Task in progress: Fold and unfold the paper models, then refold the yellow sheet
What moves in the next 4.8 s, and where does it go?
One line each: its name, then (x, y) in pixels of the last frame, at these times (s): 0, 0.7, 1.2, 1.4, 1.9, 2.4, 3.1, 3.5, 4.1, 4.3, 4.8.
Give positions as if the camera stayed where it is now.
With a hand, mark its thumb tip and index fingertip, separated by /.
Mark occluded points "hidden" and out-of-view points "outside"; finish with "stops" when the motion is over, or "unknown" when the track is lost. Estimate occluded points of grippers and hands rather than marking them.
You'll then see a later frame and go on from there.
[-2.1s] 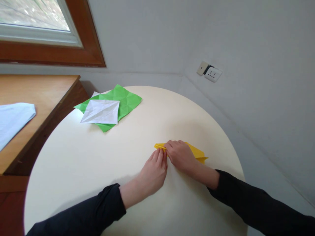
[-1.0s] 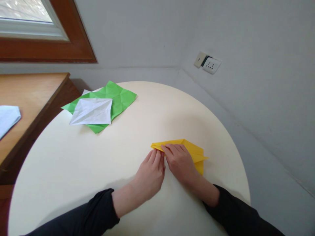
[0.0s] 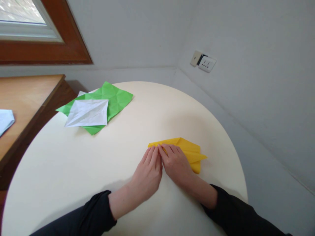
yellow paper airplane: (181, 147) (177, 146) (174, 145) (173, 146) (172, 146) (171, 146) (167, 147) stops
left hand: (160, 166)/(162, 152) (160, 167)/(162, 154) (161, 162)/(162, 163) (160, 160)/(160, 160) (160, 159)/(159, 160) (160, 158)/(159, 158) (159, 155)/(159, 157) (158, 156)/(158, 159) (156, 158)/(152, 149) (156, 158)/(152, 149) (156, 156)/(154, 145)
right hand: (162, 153)/(158, 147) (170, 156)/(164, 152) (168, 157)/(163, 154) (167, 158)/(162, 154) (166, 158)/(161, 155) (165, 157)/(161, 156) (166, 155)/(165, 155) (172, 160)/(170, 153) (170, 157)/(168, 148) stops

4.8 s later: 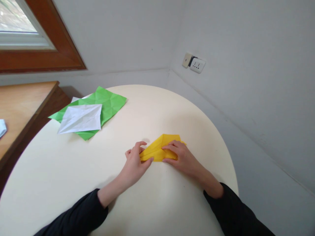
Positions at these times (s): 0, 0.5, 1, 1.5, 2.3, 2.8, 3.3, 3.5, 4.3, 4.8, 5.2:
yellow paper airplane: (160, 149) (166, 141) (164, 146) (157, 143) (154, 145) (155, 143) (155, 141) (154, 141) (164, 138) (165, 140) (156, 138)
left hand: (150, 158)/(147, 147) (145, 150)/(147, 146) (146, 154)/(148, 157) (146, 150)/(147, 152) (145, 145)/(145, 144) (146, 147)/(146, 142) (146, 146)/(147, 144) (144, 146)/(145, 148) (143, 148)/(143, 151) (143, 148)/(143, 150) (136, 143)/(137, 145)
right hand: (163, 159)/(162, 150) (171, 152)/(169, 148) (159, 155)/(153, 150) (156, 149)/(158, 152) (155, 141)/(157, 144) (154, 145)/(157, 141) (155, 146)/(157, 145) (154, 146)/(155, 147) (142, 148)/(134, 140) (146, 148)/(139, 138) (178, 124)/(182, 115)

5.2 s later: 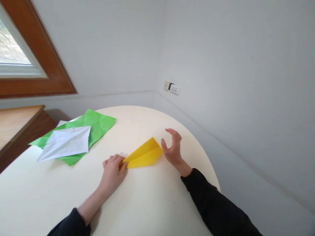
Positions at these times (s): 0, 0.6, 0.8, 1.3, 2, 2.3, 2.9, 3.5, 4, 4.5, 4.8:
yellow paper airplane: (145, 155) (128, 139) (128, 139) (140, 161) (141, 161) (141, 161) (140, 160) (142, 161) (144, 157) stops
left hand: (125, 162)/(127, 164) (119, 154)/(119, 154) (118, 154)/(119, 155) (118, 160)/(120, 161) (121, 162)/(122, 159) (122, 162)/(122, 158) (120, 161)/(120, 162) (120, 160)/(120, 163) (125, 165)/(118, 142) (105, 150)/(93, 138) (103, 151)/(92, 139)
right hand: (163, 139)/(164, 131) (164, 137)/(165, 132) (164, 137)/(165, 132) (162, 138)/(163, 133) (160, 140)/(159, 137) (160, 140)/(159, 137) (160, 140)/(158, 138) stops

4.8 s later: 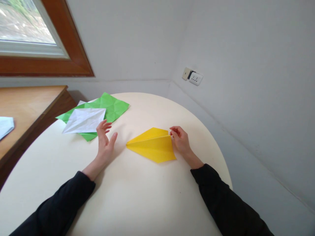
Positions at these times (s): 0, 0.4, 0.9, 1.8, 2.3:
left hand: (116, 133)/(107, 120) (139, 152)/(144, 141) (142, 156)/(147, 143) (139, 150)/(143, 147) (138, 148)/(141, 149)
right hand: (171, 131)/(170, 130) (174, 131)/(172, 129) (166, 143)/(166, 134) (170, 141)/(165, 141) (168, 147)/(162, 145)

